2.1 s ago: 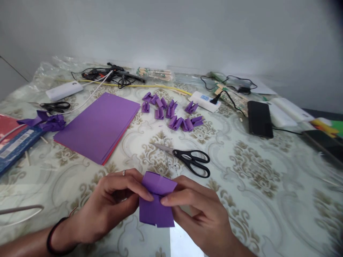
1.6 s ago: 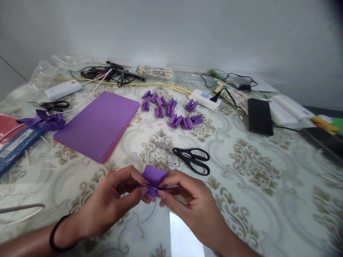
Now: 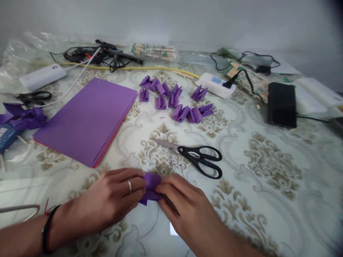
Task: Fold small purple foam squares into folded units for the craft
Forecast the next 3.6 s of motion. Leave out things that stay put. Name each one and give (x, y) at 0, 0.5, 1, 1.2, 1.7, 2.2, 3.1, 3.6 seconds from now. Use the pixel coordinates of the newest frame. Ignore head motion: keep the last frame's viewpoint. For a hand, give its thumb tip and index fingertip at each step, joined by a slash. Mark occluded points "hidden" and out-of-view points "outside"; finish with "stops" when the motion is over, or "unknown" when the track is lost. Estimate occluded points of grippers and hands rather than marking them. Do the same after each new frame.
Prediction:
left hand: (145, 192)/(147, 203) (138, 201)/(154, 203) (129, 200)/(149, 207) (127, 202)/(142, 205) (129, 200)/(145, 198) (122, 205)/(140, 203) (115, 209)/(143, 203) (116, 210)/(146, 202)
right hand: (161, 190)/(154, 198) (171, 206)/(153, 197) (174, 215)/(156, 207) (175, 212)/(157, 203) (170, 211)/(155, 197) (171, 222)/(157, 208) (171, 221)/(155, 206) (168, 223)/(155, 207)

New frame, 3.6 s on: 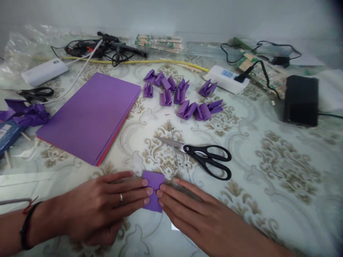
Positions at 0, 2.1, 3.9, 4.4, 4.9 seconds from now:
left hand: (118, 210)/(150, 202) (144, 202)/(146, 199) (143, 197)/(154, 197) (135, 197)/(149, 195) (132, 198)/(143, 194)
right hand: (172, 224)/(158, 207) (161, 205)/(152, 199) (164, 209)/(157, 201) (165, 207)/(157, 200) (167, 208)/(157, 204)

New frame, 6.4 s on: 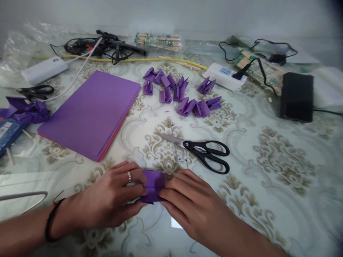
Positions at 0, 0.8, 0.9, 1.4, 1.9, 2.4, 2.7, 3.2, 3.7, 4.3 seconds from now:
left hand: (146, 195)/(148, 200) (146, 186)/(153, 183) (145, 189)/(150, 191) (141, 202)/(155, 193) (141, 203)/(155, 192) (142, 204)/(154, 192) (143, 203)/(157, 190) (141, 201)/(155, 191) (140, 201)/(149, 196) (136, 196)/(142, 196)
right hand: (161, 198)/(164, 206) (161, 185)/(158, 188) (159, 193)/(159, 194) (164, 202)/(158, 195) (166, 195)/(160, 194) (167, 197)/(168, 198) (168, 195)/(159, 190) (167, 194)/(161, 191) stops

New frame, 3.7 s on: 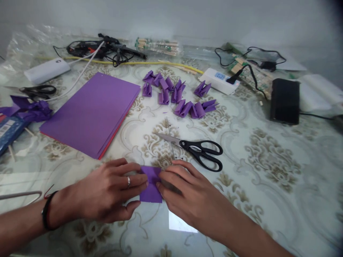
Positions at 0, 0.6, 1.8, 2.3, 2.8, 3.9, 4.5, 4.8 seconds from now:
left hand: (139, 196)/(147, 191) (135, 192)/(141, 191) (146, 178)/(154, 176) (143, 179)/(151, 187) (147, 179)/(150, 187) (143, 178)/(155, 185) (125, 188)/(144, 184) (131, 191)/(144, 184)
right hand: (162, 191)/(160, 191) (164, 190)/(158, 189) (160, 179)/(157, 182) (164, 179)/(158, 188) (161, 182)/(157, 189) (163, 190)/(154, 186) (175, 204)/(157, 186) (173, 205)/(158, 187)

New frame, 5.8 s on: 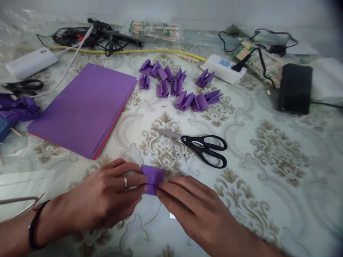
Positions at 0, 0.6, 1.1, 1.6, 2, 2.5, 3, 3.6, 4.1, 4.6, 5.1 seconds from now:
purple foam square: (152, 180) (152, 179) (151, 180) (152, 181) (151, 181) (151, 184) (153, 188) (154, 197) (153, 193) stops
right hand: (167, 200)/(156, 194) (173, 211)/(156, 197) (175, 215)/(153, 195) (182, 219)/(159, 199) (173, 219)/(154, 195) (173, 205)/(157, 194) (164, 188)/(162, 186) (164, 202)/(163, 215) (162, 195)/(163, 209) (157, 198)/(162, 206) (160, 193)/(161, 205)

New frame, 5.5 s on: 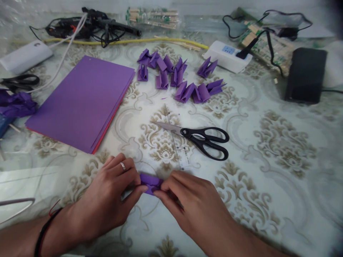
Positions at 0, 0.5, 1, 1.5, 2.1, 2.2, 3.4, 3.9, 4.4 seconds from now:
left hand: (142, 182)/(139, 191) (141, 178)/(139, 182) unknown
right hand: (156, 185)/(164, 197) (154, 183)/(164, 192) (161, 201)/(152, 198) (167, 215)/(151, 193) (166, 216)/(150, 196) (165, 217)/(149, 196) (154, 192)/(153, 192) (157, 189)/(152, 187) (160, 189)/(154, 188)

